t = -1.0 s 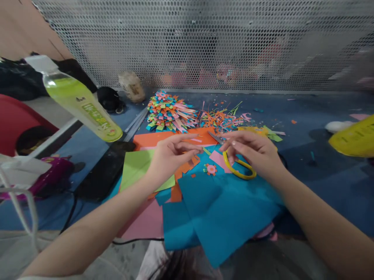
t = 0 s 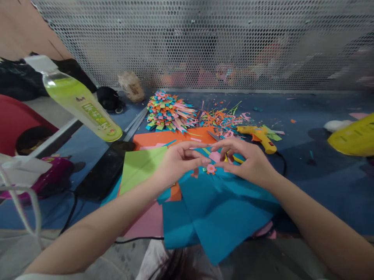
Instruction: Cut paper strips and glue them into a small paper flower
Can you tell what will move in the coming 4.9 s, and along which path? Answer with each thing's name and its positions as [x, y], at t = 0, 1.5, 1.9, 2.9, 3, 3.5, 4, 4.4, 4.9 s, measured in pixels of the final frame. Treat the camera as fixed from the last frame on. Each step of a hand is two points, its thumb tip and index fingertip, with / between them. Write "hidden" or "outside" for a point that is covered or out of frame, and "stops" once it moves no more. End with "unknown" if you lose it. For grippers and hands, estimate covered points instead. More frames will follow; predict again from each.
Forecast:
large blue paper sheet: [225, 206] [225, 206] [225, 206] [245, 241] [246, 244] [236, 235] [225, 209] [231, 212] [231, 211]
left hand: [212, 160]/[209, 147] [199, 147]/[194, 146] [200, 152]/[208, 140] [200, 155]/[206, 148] [199, 155]/[207, 147] [200, 156]/[206, 148] [193, 149]/[198, 143] [195, 148]/[200, 140] [201, 148]/[201, 147]
right hand: [215, 165]/[213, 150] outside [271, 199]/[259, 186] unknown

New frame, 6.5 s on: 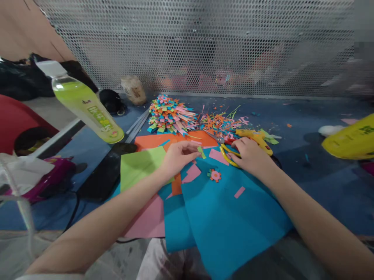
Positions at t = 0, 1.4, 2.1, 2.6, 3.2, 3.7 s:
scissors with red and yellow handles: [227, 149] [225, 163] [224, 165] [222, 165] [222, 165] [230, 150]
small green paper strip: [202, 152] [198, 142] [198, 144] stops
left hand: [203, 154]/[202, 149] [198, 144]/[193, 136] [199, 145]/[190, 139] [199, 145]/[191, 141] stops
right hand: [230, 152]/[233, 147] [226, 169]/[220, 161] [226, 175]/[216, 161] [223, 170]/[218, 163] [224, 169]/[223, 167] [230, 154]/[238, 147]

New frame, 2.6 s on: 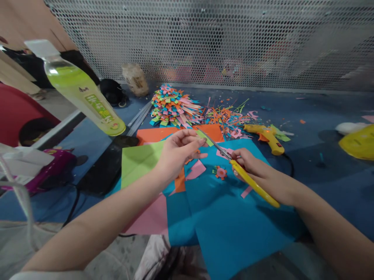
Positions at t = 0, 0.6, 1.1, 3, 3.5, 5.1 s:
scissors with red and yellow handles: [236, 163] [236, 164] [240, 146] [236, 147] [236, 154] [250, 145]
lime green paper sheet: [141, 162] [141, 162] [141, 162] [149, 170] [155, 169] [201, 126]
small green paper strip: [205, 138] [204, 138] [204, 141] [207, 154] stops
left hand: [207, 140]/[197, 136] [207, 139]/[197, 137] [209, 142]/[198, 138] [160, 147]/[157, 140] [160, 127]/[142, 136] [185, 138]/[183, 133]
right hand: [232, 168]/[226, 160] [233, 167]/[231, 165] [238, 150]/[247, 143] [234, 153]/[242, 145] [235, 158]/[236, 155] [246, 148]/[246, 147]

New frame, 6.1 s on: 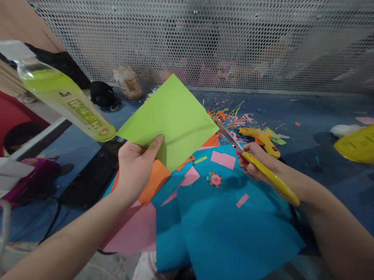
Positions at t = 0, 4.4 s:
lime green paper sheet: [171, 123] [185, 136]
left hand: [163, 137]/[161, 132] [174, 144]/[172, 135]

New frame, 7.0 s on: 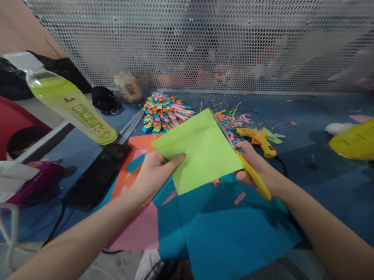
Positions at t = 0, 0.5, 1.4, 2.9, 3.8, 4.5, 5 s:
scissors with red and yellow handles: [237, 153] [237, 153] [237, 154] [237, 154] [247, 109] [245, 117] [260, 100]
lime green paper sheet: [199, 150] [200, 152] [200, 154] [200, 157] [171, 132] [177, 139] [180, 147]
left hand: [188, 155]/[187, 149] [191, 157]/[188, 153] [191, 158]/[189, 153] [192, 160]/[191, 154] [163, 137]/[164, 132] [167, 140]/[170, 135] [170, 144]/[172, 143]
right hand: [227, 174]/[234, 157] [229, 173]/[234, 156] [232, 174]/[235, 155] [227, 171]/[238, 157] [242, 108]/[251, 116] [231, 112]/[255, 100] [254, 84]/[254, 90]

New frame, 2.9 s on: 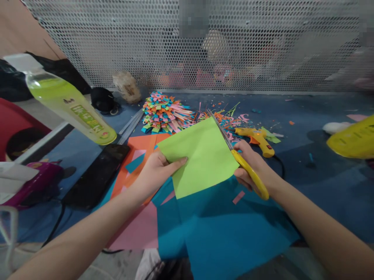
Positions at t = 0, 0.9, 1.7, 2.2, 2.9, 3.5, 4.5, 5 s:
scissors with red and yellow handles: [235, 153] [245, 109] [243, 117] [258, 100] [242, 101] [280, 95] [327, 113] [320, 121]
lime green paper sheet: [199, 156] [169, 132] [175, 139] [179, 147] [188, 170] stops
left hand: [190, 160]/[189, 153] [162, 137]/[163, 132] [166, 140]/[168, 135] [169, 145]/[171, 143] [225, 110]/[223, 102] [216, 107]/[220, 110] [207, 107]/[210, 92] [207, 91]/[203, 83]
right hand: [225, 170]/[236, 157] [240, 108]/[249, 116] [230, 112]/[254, 100] [252, 85]/[252, 90] [242, 87]/[230, 91] [277, 85]/[271, 75] [308, 114]/[349, 94] [297, 120]/[340, 105]

